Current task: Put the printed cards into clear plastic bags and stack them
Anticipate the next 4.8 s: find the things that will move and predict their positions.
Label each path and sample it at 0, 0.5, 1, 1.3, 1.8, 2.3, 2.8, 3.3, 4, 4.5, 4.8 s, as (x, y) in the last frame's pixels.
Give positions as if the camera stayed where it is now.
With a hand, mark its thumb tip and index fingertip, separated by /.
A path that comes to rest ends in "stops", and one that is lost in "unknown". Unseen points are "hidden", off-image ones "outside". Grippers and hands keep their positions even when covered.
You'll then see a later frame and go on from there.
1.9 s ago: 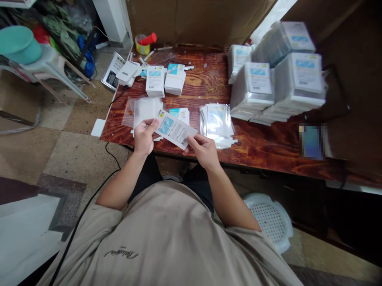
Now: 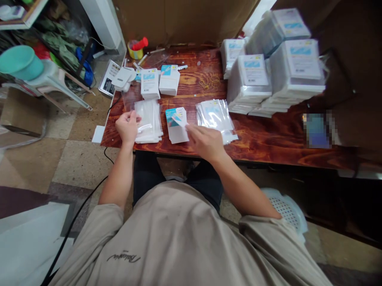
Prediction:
printed card: (181, 122) (178, 137) (179, 130) (176, 131) (169, 130) (213, 118) stops
clear plastic bag: (130, 102) (148, 104) (145, 113) (157, 123) (171, 134) (214, 120) stops
printed card: hidden hidden hidden hidden hidden (178, 127) (178, 124) (174, 134) (169, 121) (155, 120) (161, 113)
clear plastic bag: hidden hidden hidden hidden hidden (142, 119) (127, 103) (139, 104) (143, 114) (151, 118) (160, 116)
left hand: (134, 110)/(137, 114) (156, 111)/(154, 117) (160, 120)/(159, 124) (161, 121)/(159, 122) (180, 136)/(177, 131) (140, 122)/(132, 117) (138, 113)/(137, 114) (147, 107)/(143, 112) (152, 116)/(153, 119) (160, 128)/(162, 126) (171, 137)/(169, 138)
right hand: (190, 133)/(187, 132) (195, 134)/(194, 142) (197, 131)/(193, 136) (188, 137)/(191, 141) (182, 135)/(186, 132) (196, 126)/(199, 122) (183, 139)/(180, 139) (187, 131)/(185, 135) (183, 121)/(179, 126) (166, 138)/(172, 131) (171, 132)/(176, 139)

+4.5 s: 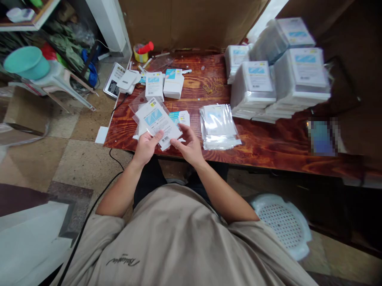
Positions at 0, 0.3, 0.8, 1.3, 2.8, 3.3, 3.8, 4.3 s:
printed card: (159, 123) (165, 117) (223, 114) (220, 122) (220, 122) (220, 122) hidden hidden
clear plastic bag: (156, 122) (166, 119) (223, 117) (221, 125) (221, 125) (221, 125) hidden hidden
printed card: hidden hidden (181, 130) (180, 128) (185, 131) (183, 129) (217, 122) (221, 122)
clear plastic bag: hidden hidden (150, 120) (147, 121) (173, 126) (184, 134) (217, 126) (223, 125)
left hand: (164, 131)/(165, 129) (175, 141)/(172, 141) (160, 130)/(149, 124) (140, 126)/(138, 127) (178, 124)/(174, 122) (194, 142)/(191, 140) (149, 125)/(133, 120) (142, 125)/(134, 124)
right hand: (169, 141)/(175, 134) (174, 135)/(179, 142) (225, 127)/(232, 122) (182, 147)/(180, 141) (196, 139)/(199, 147) (193, 138)/(195, 134) (220, 127)/(227, 121) (181, 147)/(180, 146)

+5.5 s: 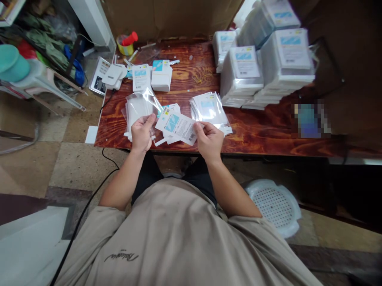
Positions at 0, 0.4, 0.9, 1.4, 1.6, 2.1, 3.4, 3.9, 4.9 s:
printed card: (177, 126) (178, 133) (169, 128) (170, 127) (207, 106) (209, 112) (209, 112) (209, 112) hidden
clear plastic bag: (143, 106) (143, 110) (146, 118) (172, 133) (207, 110) (210, 115) (210, 115) (210, 115) hidden
printed card: hidden hidden hidden hidden (173, 125) (171, 124) (169, 125) (170, 121) (208, 113)
clear plastic bag: hidden hidden hidden hidden (140, 116) (137, 116) (162, 124) (171, 127) (209, 116)
left hand: (155, 112)/(153, 117) (155, 113)/(151, 118) (160, 120)/(155, 119) (180, 137)/(177, 133) (151, 122)/(142, 118) (130, 119)/(129, 123) (164, 121)/(162, 120) (176, 131)/(172, 129) (131, 110)/(130, 112)
right hand: (195, 124)/(193, 126) (193, 128)/(192, 130) (184, 135)/(182, 132) (180, 133)/(182, 124) (208, 114)/(212, 111) (171, 143)/(174, 139) (182, 134)/(182, 139) (186, 125)/(189, 117) (177, 135)/(175, 135)

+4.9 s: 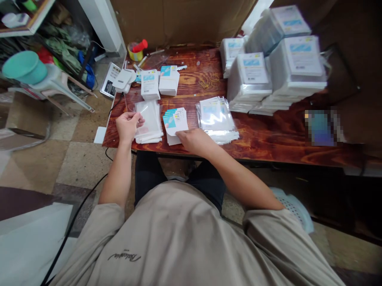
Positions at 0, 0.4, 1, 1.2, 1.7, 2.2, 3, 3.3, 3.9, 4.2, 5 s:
printed card: (177, 124) (173, 139) (172, 131) (170, 120) (213, 116) (217, 117) stops
clear plastic bag: (133, 103) (141, 106) (155, 119) (170, 122) (214, 119) (218, 120) stops
printed card: hidden hidden hidden hidden (176, 127) (176, 126) (181, 127) (183, 127) (169, 128) (171, 120) (164, 122)
clear plastic bag: hidden hidden hidden hidden (147, 120) (143, 114) (148, 103) (148, 108) (148, 112) (168, 118) (164, 123)
left hand: (139, 113)/(138, 114) (152, 108)/(148, 114) (166, 120)/(161, 119) (179, 130)/(176, 126) (147, 122)/(136, 119) (136, 118)/(136, 125) (156, 110)/(156, 118) (158, 113)/(157, 120) (160, 117)/(155, 116) (172, 126)/(168, 122) (168, 129)/(167, 127)
right hand: (183, 138)/(180, 138) (190, 138)/(190, 141) (180, 148)/(183, 143) (177, 141)/(187, 130) (219, 121)/(225, 116) (177, 144)/(179, 143) (192, 128)/(193, 132) (196, 130)/(196, 136) (180, 139)/(182, 144) (178, 139)/(182, 143) (176, 138)/(182, 141)

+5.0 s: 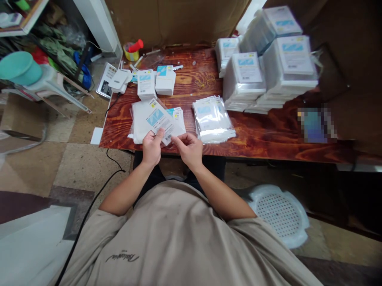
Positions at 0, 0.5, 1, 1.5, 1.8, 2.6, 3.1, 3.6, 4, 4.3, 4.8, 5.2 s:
printed card: (160, 122) (210, 116) (211, 115) (211, 115) (211, 115) (211, 115) hidden hidden hidden hidden hidden hidden
clear plastic bag: (160, 123) (211, 119) (212, 118) (212, 118) (212, 118) (212, 118) hidden hidden hidden hidden hidden hidden
printed card: hidden (174, 126) (174, 125) (177, 134) (180, 126) (168, 122) (209, 116) stops
clear plastic bag: hidden (145, 121) (129, 104) (139, 106) (141, 109) (167, 123) (210, 119) (213, 119) stops
clear plastic bag: hidden hidden hidden hidden hidden hidden (144, 121) (141, 115) (140, 113) (129, 102) (144, 103) (142, 109)
left hand: (165, 128)/(164, 127) (144, 122)/(132, 119) (134, 117)/(131, 119) (147, 109)/(145, 114) (155, 113)/(151, 117) (178, 138)/(176, 134) (141, 123)/(130, 120) (134, 119)/(134, 124) (133, 117)/(135, 120) (127, 109)/(131, 112) (149, 109)/(147, 117) (155, 119)/(153, 123)
right hand: (172, 137)/(179, 141) (218, 119)/(223, 114) (174, 144)/(175, 143) (190, 133)/(190, 136) (193, 128)/(193, 130) (175, 142)/(185, 127) (209, 119)/(215, 113) (177, 142)/(178, 141) (178, 140)/(179, 141) (180, 137)/(179, 138) (190, 135)/(187, 137) (187, 137)/(182, 141)

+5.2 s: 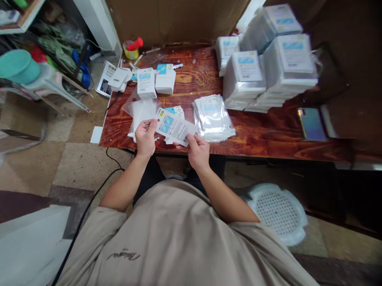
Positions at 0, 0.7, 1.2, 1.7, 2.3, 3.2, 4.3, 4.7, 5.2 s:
printed card: (176, 127) (168, 121) (213, 113) (212, 113) (212, 113) (212, 113) (212, 113) hidden hidden
clear plastic bag: (142, 107) (168, 123) (213, 116) (214, 117) (214, 117) (214, 117) (214, 117) hidden hidden
printed card: hidden hidden (174, 125) (174, 124) (176, 131) (179, 125) (175, 121) (210, 115) (212, 114)
clear plastic bag: hidden hidden (145, 118) (143, 117) (139, 103) (142, 107) (175, 127) (211, 118) (214, 117)
clear plastic bag: hidden hidden hidden hidden hidden hidden (144, 119) (144, 119) (138, 108)
left hand: (155, 117)/(153, 121) (167, 128)/(168, 126) (149, 121)/(140, 117) (138, 120)/(134, 122) (142, 109)/(140, 114) (158, 119)/(154, 122) (179, 132)/(175, 130) (144, 122)/(133, 120) (135, 115)/(134, 117)
right hand: (187, 135)/(182, 140) (174, 142)/(182, 147) (220, 116)/(227, 112) (173, 145)/(175, 141) (191, 132)/(187, 136) (194, 133)/(191, 134) (185, 133)/(189, 131) (213, 116)/(219, 112) (175, 141)/(176, 141)

